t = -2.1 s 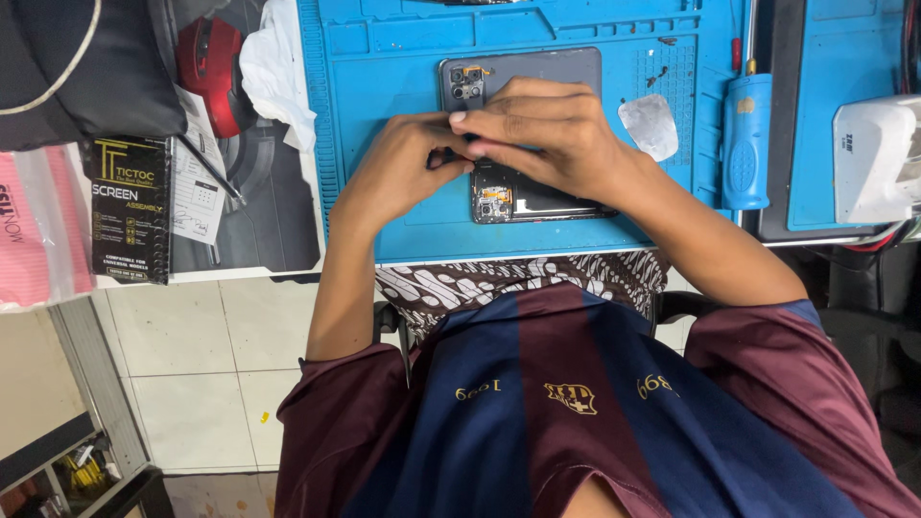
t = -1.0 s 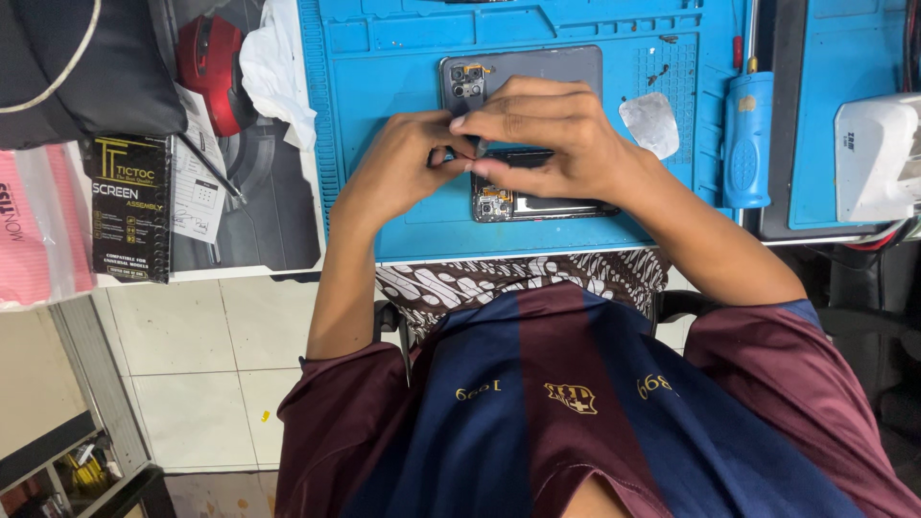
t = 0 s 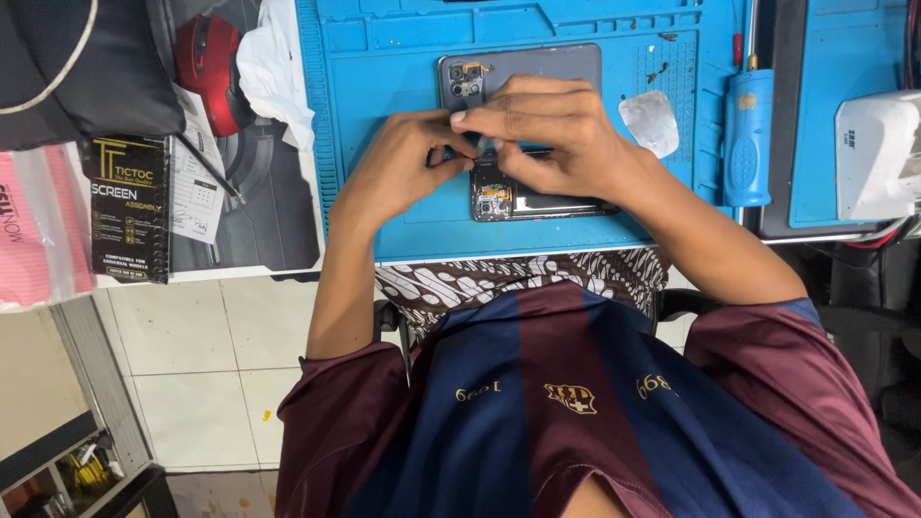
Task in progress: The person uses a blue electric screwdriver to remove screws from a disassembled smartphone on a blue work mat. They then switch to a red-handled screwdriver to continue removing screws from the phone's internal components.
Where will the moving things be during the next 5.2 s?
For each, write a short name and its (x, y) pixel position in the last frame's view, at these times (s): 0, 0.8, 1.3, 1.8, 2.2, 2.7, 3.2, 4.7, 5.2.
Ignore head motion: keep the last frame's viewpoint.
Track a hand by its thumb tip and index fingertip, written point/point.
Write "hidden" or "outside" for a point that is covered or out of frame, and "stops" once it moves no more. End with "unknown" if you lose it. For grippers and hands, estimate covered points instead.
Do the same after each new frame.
left hand: (468, 169)/(476, 153) (471, 166)/(472, 151) (470, 168)/(476, 151) (470, 169)/(477, 152) (470, 170)/(477, 152) (471, 166)/(475, 146) (476, 161)/(477, 147) (521, 88)/(521, 79) (457, 108)/(466, 91)
right hand: (490, 145)/(463, 117) (484, 148)/(464, 116) (482, 144)/(462, 113) (485, 144)/(465, 111) (487, 144)/(466, 111) (478, 147)/(457, 113) (497, 121)/(481, 83) (468, 190)/(449, 157) (462, 174)/(426, 157)

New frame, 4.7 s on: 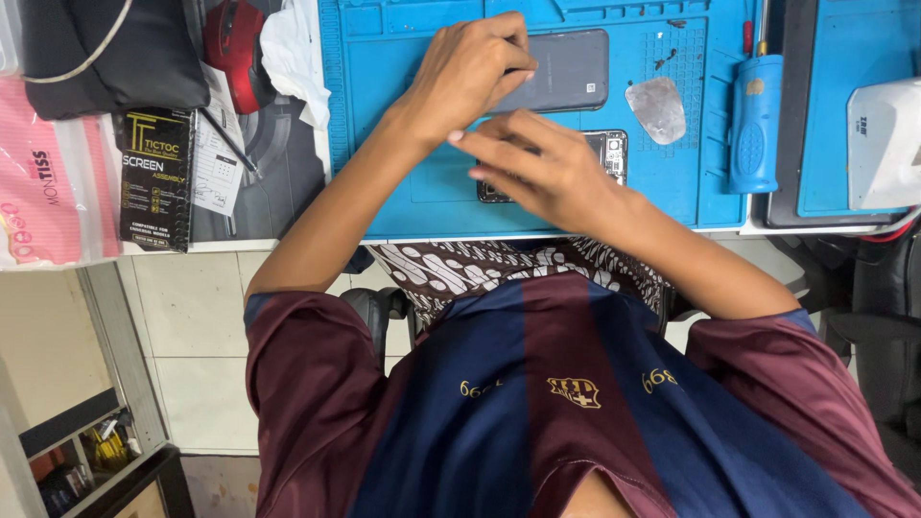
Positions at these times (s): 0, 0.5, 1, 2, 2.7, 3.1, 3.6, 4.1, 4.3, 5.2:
left hand: (526, 75)/(527, 67) (460, 92)/(468, 75) (477, 168)/(468, 138) (478, 171)/(479, 140) (479, 173)/(477, 140) (478, 173)/(486, 139) (480, 170)/(484, 135) (480, 171)/(475, 140) (479, 170)/(480, 139) (480, 174)/(474, 145)
right hand: (465, 169)/(444, 133) (461, 154)/(422, 133) (472, 155)/(437, 127) (475, 153)/(448, 132) (481, 149)/(449, 132) (476, 169)/(450, 148) (480, 163)/(452, 138) (479, 146)/(447, 125) (477, 162)/(454, 137) (487, 141)/(447, 124)

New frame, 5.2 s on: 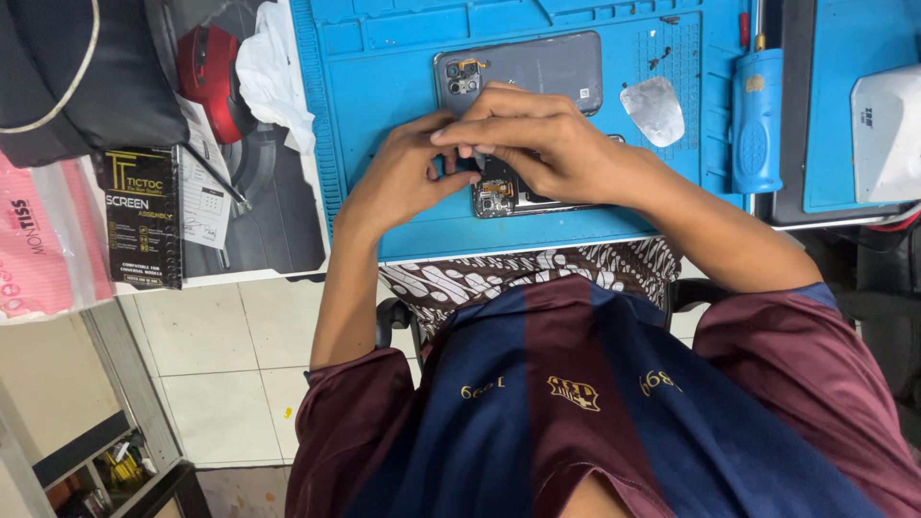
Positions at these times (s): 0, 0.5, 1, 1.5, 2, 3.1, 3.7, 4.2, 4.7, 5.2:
red-handled precision screwdriver: (475, 152) (473, 159) (473, 159) (469, 171) (474, 155) (479, 140) (492, 146) (492, 147) (500, 146) hidden
left hand: (475, 182)/(467, 153) (474, 181)/(470, 149) (475, 182)/(469, 151) (478, 180)/(477, 147) (476, 183)/(467, 149) (482, 181)/(486, 157) (473, 154)/(471, 136) (471, 151)/(470, 136) (466, 147)/(465, 135) (525, 95)/(520, 89)
right hand: (480, 153)/(437, 141) (479, 162)/(437, 151) (479, 160)/(441, 151) (469, 171)/(441, 164) (473, 158)/(435, 148) (483, 145)/(453, 123) (492, 150)/(459, 124) (492, 154)/(459, 130) (488, 180)/(469, 152) (500, 195)/(472, 184)

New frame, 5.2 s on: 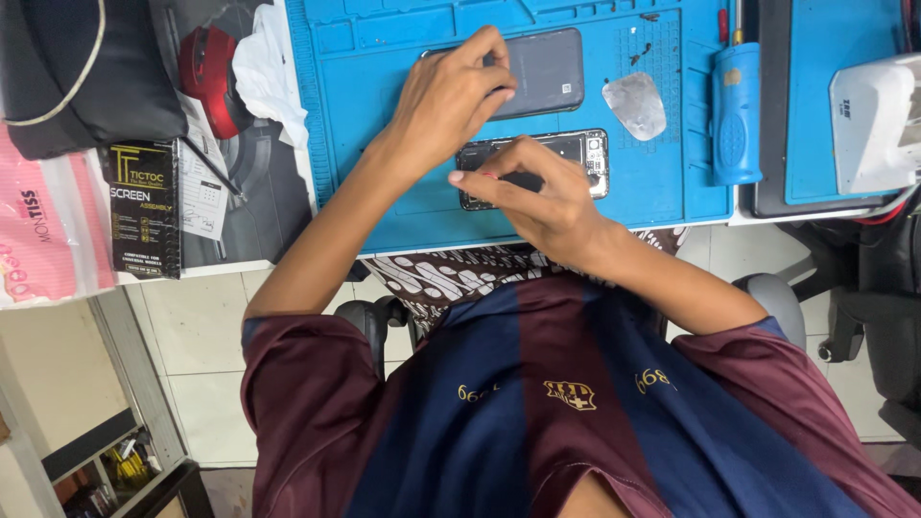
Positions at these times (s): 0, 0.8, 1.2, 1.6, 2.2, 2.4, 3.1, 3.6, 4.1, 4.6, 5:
left hand: (511, 94)/(506, 88) (463, 146)/(472, 127) (466, 159)/(471, 139) stops
right hand: (484, 191)/(454, 178) (485, 170)/(453, 155) (480, 168)/(454, 156) (473, 180)/(460, 165) (480, 168)/(464, 151) (491, 158)/(462, 144) (490, 174)/(466, 150) (488, 166)/(461, 148) (492, 165)/(461, 143) stops

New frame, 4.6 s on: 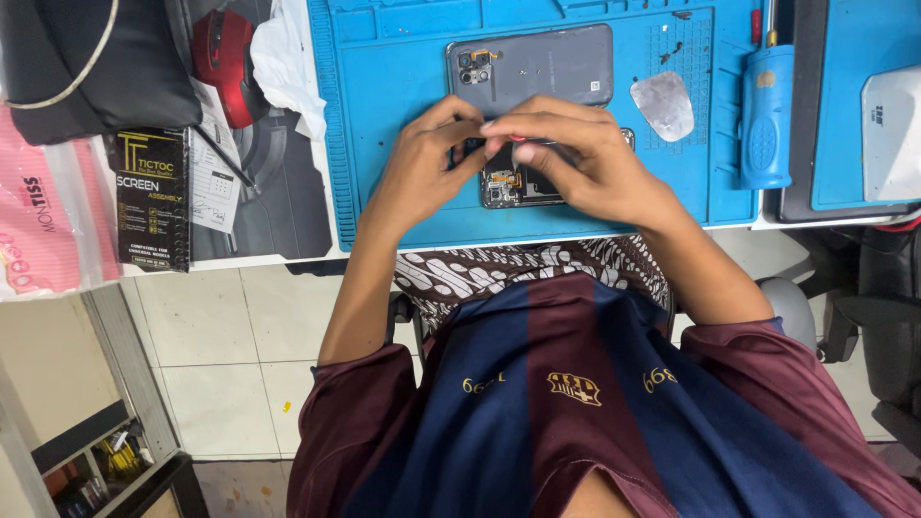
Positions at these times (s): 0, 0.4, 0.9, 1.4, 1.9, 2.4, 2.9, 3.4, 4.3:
left hand: (490, 154)/(494, 131) (490, 153)/(490, 129) (492, 152)/(494, 129) (498, 164)/(496, 142) (503, 169)/(503, 151) (482, 140)/(477, 134) (470, 129)/(467, 119) (473, 146)/(479, 125) (511, 67)/(515, 59)
right hand: (516, 156)/(490, 133) (517, 156)/(490, 131) (519, 154)/(489, 122) (513, 149)/(488, 123) (521, 129)/(505, 98) (528, 119)/(523, 84) (496, 150)/(478, 126) (462, 185)/(443, 158) (458, 193)/(441, 169)

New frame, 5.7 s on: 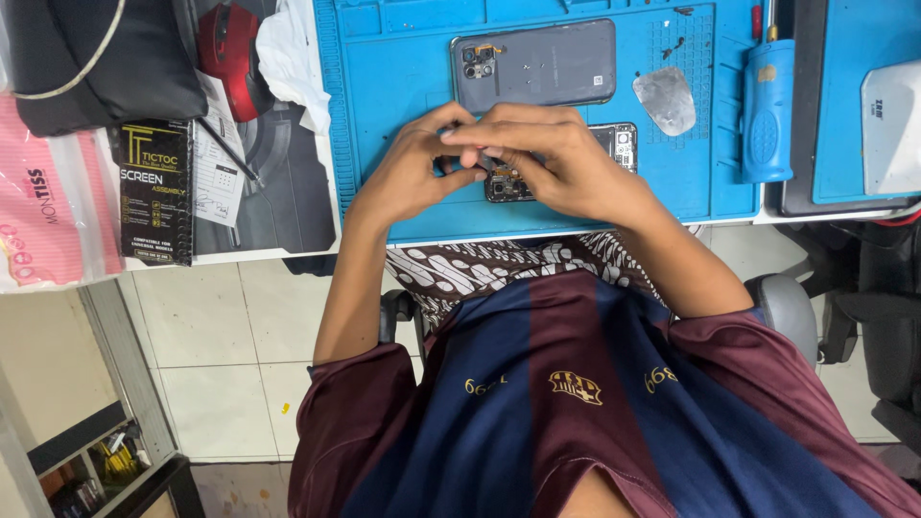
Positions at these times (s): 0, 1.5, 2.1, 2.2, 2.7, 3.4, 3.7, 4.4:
red-handled precision screwdriver: (486, 157) (483, 155) (483, 156) (480, 157) (480, 145) (476, 143) (482, 149) (504, 135)
right hand: (489, 161)/(447, 138) (486, 161)/(458, 144) (488, 160)/(457, 147) (488, 167)/(453, 149) (486, 155)/(450, 137) (480, 161)/(449, 137) (499, 158)/(456, 130) (503, 140)/(484, 108)

